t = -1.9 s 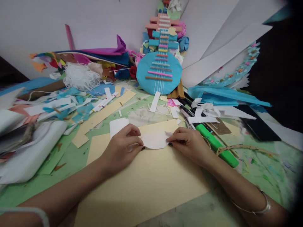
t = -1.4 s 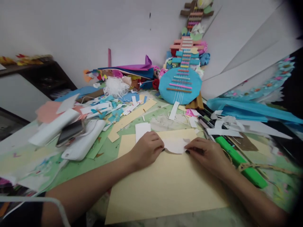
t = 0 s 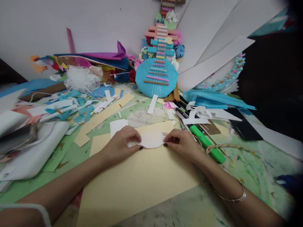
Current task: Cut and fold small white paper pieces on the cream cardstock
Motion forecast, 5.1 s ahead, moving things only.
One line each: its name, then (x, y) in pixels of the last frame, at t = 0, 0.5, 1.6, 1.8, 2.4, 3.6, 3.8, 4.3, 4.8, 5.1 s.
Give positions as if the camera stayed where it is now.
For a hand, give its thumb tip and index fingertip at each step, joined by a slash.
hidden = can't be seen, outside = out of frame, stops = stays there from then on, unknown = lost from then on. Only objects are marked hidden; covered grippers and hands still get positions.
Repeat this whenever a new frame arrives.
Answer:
left hand: (139, 145)/(139, 143) (140, 145)/(140, 146) (141, 145)/(143, 148) (141, 145)/(143, 147) (154, 157)/(158, 147) (159, 161)/(166, 147) (158, 160)/(166, 148) (144, 149)/(149, 145) (140, 147)/(143, 148) (140, 146)/(143, 147)
right hand: (168, 143)/(165, 143) (167, 143)/(165, 143) (168, 143)/(161, 140) (168, 144)/(162, 144) (175, 135)/(169, 135) (169, 138)/(163, 138) (169, 138)/(163, 138) (174, 137)/(170, 137) (167, 144)/(163, 143) (166, 145)/(163, 142)

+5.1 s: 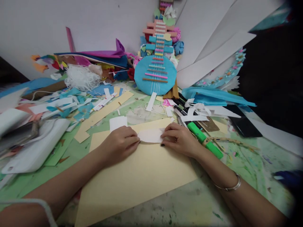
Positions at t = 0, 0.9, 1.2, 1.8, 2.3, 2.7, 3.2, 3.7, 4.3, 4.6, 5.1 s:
right hand: (164, 142)/(161, 139) (166, 137)/(164, 138) (165, 138)/(163, 139) (165, 138)/(164, 139) (167, 138)/(163, 137) (164, 139)/(158, 141) (163, 139)/(158, 143) (163, 139)/(158, 143) (163, 139)/(158, 143) (163, 140)/(158, 143) (162, 143)/(162, 148)

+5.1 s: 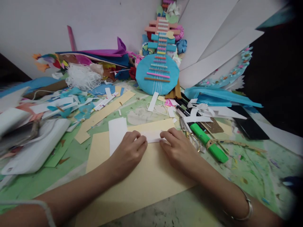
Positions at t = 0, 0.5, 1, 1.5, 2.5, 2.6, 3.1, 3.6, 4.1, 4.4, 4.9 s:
small white paper piece: (151, 137) (152, 135) (151, 136) (151, 137) (150, 137) (151, 137) (152, 139) (150, 139) (152, 142) (152, 143) (153, 145)
left hand: (144, 146)/(147, 147) (145, 150)/(153, 141) (144, 149)/(148, 143) (141, 148)/(144, 144) (141, 145)/(139, 151) (139, 146)/(141, 149) (138, 151)/(144, 147) (137, 149)/(143, 146) (137, 151)/(140, 153) (136, 151)/(139, 154) (133, 149)/(142, 147)
right hand: (164, 145)/(164, 150) (163, 151)/(159, 144) (165, 150)/(161, 148) (166, 148)/(163, 147) (167, 146)/(169, 151) (168, 145)/(170, 149) (162, 128)/(155, 125) (140, 136)/(137, 134) (142, 136)/(137, 136) (142, 137)/(138, 136) (145, 132)/(140, 130)

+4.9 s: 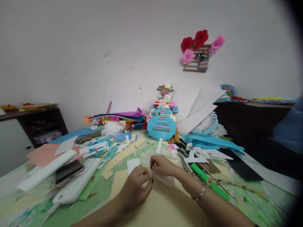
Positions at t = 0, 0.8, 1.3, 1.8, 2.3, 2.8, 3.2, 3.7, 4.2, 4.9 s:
small white paper piece: (162, 179) (159, 174) (162, 174) (160, 174) (160, 174) (160, 172) (159, 175) stops
left hand: (150, 179)/(155, 178) (159, 174)/(159, 163) (157, 173)/(152, 166) (152, 179)/(153, 180) (152, 179)/(154, 178) (151, 175)/(154, 175) (150, 177)/(152, 179) (149, 177)/(151, 179) stops
right hand: (156, 169)/(152, 168) (170, 166)/(172, 164) (173, 171)/(171, 168) (176, 179)/(169, 173) (173, 176)/(169, 174) (172, 175)/(169, 173) (174, 178)/(168, 178) (174, 179)/(170, 179) (175, 177)/(170, 175) (173, 178)/(169, 181)

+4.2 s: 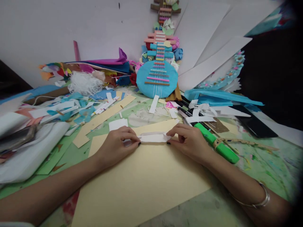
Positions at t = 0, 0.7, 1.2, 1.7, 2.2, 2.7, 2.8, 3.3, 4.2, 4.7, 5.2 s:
left hand: (137, 141)/(140, 144) (136, 142)/(140, 145) (138, 142)/(139, 144) (137, 141)/(138, 143) (137, 141)/(139, 140) (141, 148)/(147, 147) (141, 150)/(146, 148) (143, 152)/(153, 143) (142, 153)/(146, 147) (140, 153)/(144, 147) (140, 153)/(149, 143)
right hand: (173, 139)/(168, 138) (171, 141)/(166, 144) (170, 143)/(168, 144) (171, 142)/(168, 143) (172, 143)/(167, 143) (168, 146)/(164, 150) (168, 148)/(166, 153) (168, 157)/(157, 143) (169, 161)/(159, 146) stops

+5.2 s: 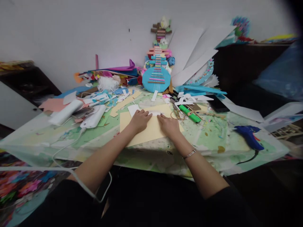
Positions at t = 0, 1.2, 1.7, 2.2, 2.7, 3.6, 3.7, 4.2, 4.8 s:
left hand: (147, 118)/(152, 115) (146, 118)/(149, 118) (145, 116)/(147, 118) (144, 116)/(147, 118) (147, 115)/(148, 116) (149, 115)/(149, 117) (149, 115)/(150, 117) (155, 115)/(155, 115) (152, 113)/(153, 115)
right hand: (162, 120)/(158, 116) (163, 120)/(160, 115) (164, 121)/(160, 116) (166, 112)/(163, 108) (166, 113)/(161, 113) (163, 114)/(161, 116) (163, 114)/(162, 116) (163, 112)/(162, 114) (162, 113)/(159, 114)

